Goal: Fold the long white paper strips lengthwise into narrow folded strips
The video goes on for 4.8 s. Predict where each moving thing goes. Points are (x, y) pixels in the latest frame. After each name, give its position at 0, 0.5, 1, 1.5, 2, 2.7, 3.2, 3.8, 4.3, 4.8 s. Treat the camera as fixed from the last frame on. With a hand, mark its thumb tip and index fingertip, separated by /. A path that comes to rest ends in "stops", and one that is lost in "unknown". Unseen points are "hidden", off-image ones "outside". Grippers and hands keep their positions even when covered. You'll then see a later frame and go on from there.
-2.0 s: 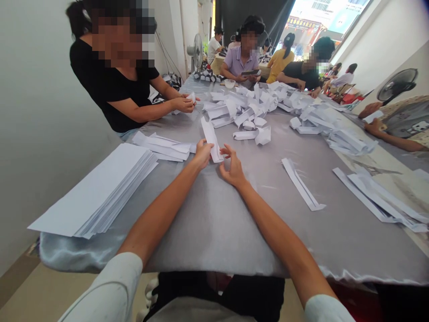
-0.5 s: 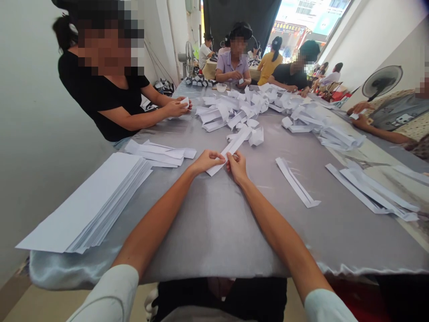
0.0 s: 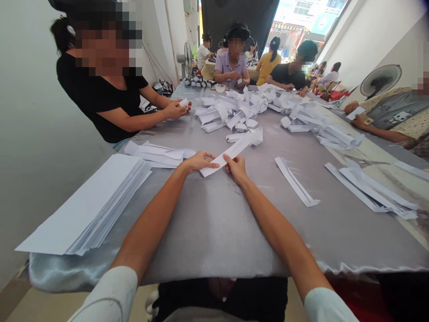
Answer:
white paper strip: (228, 155) (222, 155) (232, 171) (230, 176) (227, 177) (228, 176) (232, 178) (229, 176) (228, 175) (232, 176)
left hand: (221, 167)/(219, 163) (210, 160)/(211, 158) (213, 164)/(218, 164) (213, 169)/(216, 166) (219, 175)/(215, 168) (219, 175)/(214, 168) (221, 175)/(215, 170) (209, 167)/(201, 162) (204, 164)/(198, 162) (218, 167)/(219, 164)
right hand: (223, 153)/(226, 160) (245, 145)/(248, 145) (237, 165)/(238, 164) (227, 177)/(228, 171) (218, 176)/(224, 175) (231, 184)/(238, 179) (248, 194)/(258, 191) (251, 196)/(261, 193) (252, 197)/(262, 193) (255, 197)/(263, 186)

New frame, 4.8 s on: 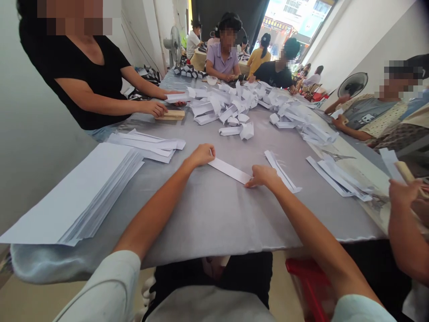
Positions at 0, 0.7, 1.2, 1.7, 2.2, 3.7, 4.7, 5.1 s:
white paper strip: (225, 168) (220, 167) (224, 169) (224, 168) (227, 168) (229, 222) (224, 216) (224, 216)
left hand: (212, 159)/(212, 156) (221, 159)/(214, 159) (219, 158)/(213, 159) (205, 151)/(201, 151) (199, 145)/(196, 143) (227, 190)/(221, 183) (223, 183)/(220, 173) (221, 180)/(220, 179)
right hand: (247, 186)/(253, 176) (214, 172)/(224, 162) (236, 179)/(242, 172) (247, 180)/(245, 177) (248, 183)/(250, 181) (235, 194)/(229, 185) (223, 180)/(221, 175) (226, 177)/(224, 181)

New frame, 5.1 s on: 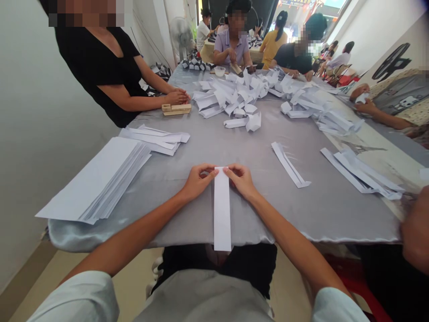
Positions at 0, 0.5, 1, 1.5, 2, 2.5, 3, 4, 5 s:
white paper strip: (222, 207) (219, 208) (221, 209) (222, 211) (219, 214) (218, 218) (218, 201) (247, 161) (268, 165)
left hand: (220, 171)/(220, 171) (220, 171)/(219, 170) (221, 172)/(217, 173) (221, 173)/(216, 176) (220, 174)/(217, 178) (221, 177)/(217, 182) (217, 170)/(218, 174) (215, 173)/(214, 178) (130, 162)/(119, 155)
right hand: (224, 168)/(223, 173) (224, 169)/(224, 178) (222, 170)/(224, 180) (223, 171)/(225, 182) (222, 172)/(223, 180) (221, 174)/(227, 184) (234, 165)/(232, 165) (265, 180)/(261, 177) (274, 180)/(280, 185)

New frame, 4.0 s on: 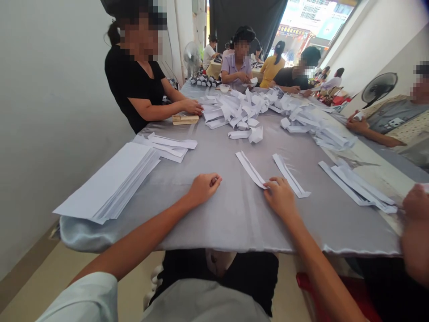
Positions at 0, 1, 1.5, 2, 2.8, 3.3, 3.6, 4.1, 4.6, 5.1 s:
white paper strip: (251, 170) (271, 174) (269, 174) (269, 175) (273, 178) stops
white paper strip: (106, 180) (106, 180) (109, 177) (134, 174) (219, 186) (219, 189) (219, 190) (218, 190) (215, 194) (214, 196)
left hand: (221, 179)/(220, 184) (145, 166)/(135, 158) (139, 169)/(134, 160) (154, 157)/(156, 164) (219, 172)/(215, 166) (220, 174)/(214, 163) (217, 174)/(213, 162) (215, 168)/(216, 164) (221, 172)/(221, 174) (228, 185)/(226, 178)
right hand: (268, 188)/(264, 185) (277, 189)/(282, 194) (279, 192)/(280, 194) (279, 190)/(281, 188) (228, 169)/(230, 166) (227, 173)/(228, 167) (229, 172)/(225, 166) (226, 173)/(224, 164) (223, 174)/(228, 167) (222, 175)/(226, 183)

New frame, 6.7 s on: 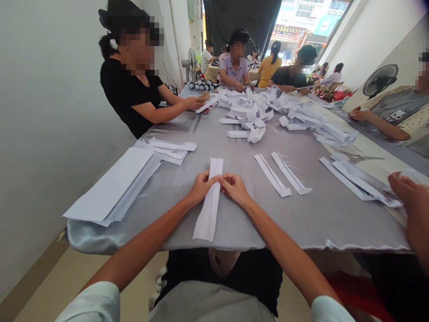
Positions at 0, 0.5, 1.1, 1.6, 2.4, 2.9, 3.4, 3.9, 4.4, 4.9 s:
white paper strip: (210, 199) (207, 200) (203, 187) (188, 179) (192, 165) (207, 178) (213, 183) (219, 192) (220, 191) (221, 198)
left hand: (221, 174)/(219, 180) (221, 176)/(218, 179) (206, 163)/(201, 170) (184, 155)/(180, 161) (198, 163)/(191, 159) (207, 163)/(214, 173) (217, 176)/(215, 179) (224, 186)/(220, 190) (226, 185)/(220, 190) (228, 191)/(222, 195)
right hand: (218, 177)/(220, 184) (215, 180)/(217, 188) (208, 192)/(212, 198) (207, 198)/(212, 203) (211, 185)/(217, 193) (222, 172)/(221, 180) (218, 176)/(221, 177) (217, 179)/(221, 185) (222, 173)/(224, 179) (234, 166)/(236, 171)

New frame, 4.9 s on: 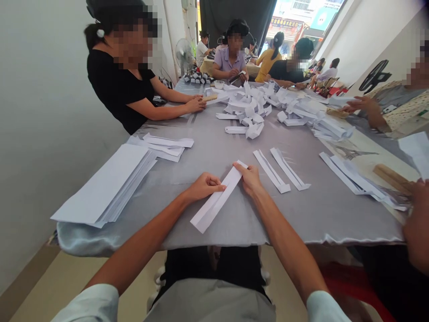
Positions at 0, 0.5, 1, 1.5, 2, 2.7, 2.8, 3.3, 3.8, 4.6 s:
white paper strip: (220, 196) (231, 183) (239, 167) (227, 164) (216, 168) (212, 163) (211, 161) (212, 153) (221, 148) (225, 156)
left hand: (227, 188)/(221, 192) (226, 185)/(220, 192) (212, 167)/(211, 171) (207, 162)/(203, 161) (221, 176)/(222, 180) (217, 173)/(214, 167) (217, 173)/(213, 166) (218, 171)/(216, 169) (221, 181)/(218, 173) (202, 177)/(208, 171)
right hand: (234, 162)/(235, 167) (253, 155)/(256, 159) (269, 153)/(270, 158) (253, 157)/(254, 163) (237, 163)/(240, 165) (214, 195)/(213, 180) (213, 193)/(213, 180) (216, 180)/(217, 180) (217, 179)/(224, 180) (233, 170)/(234, 165)

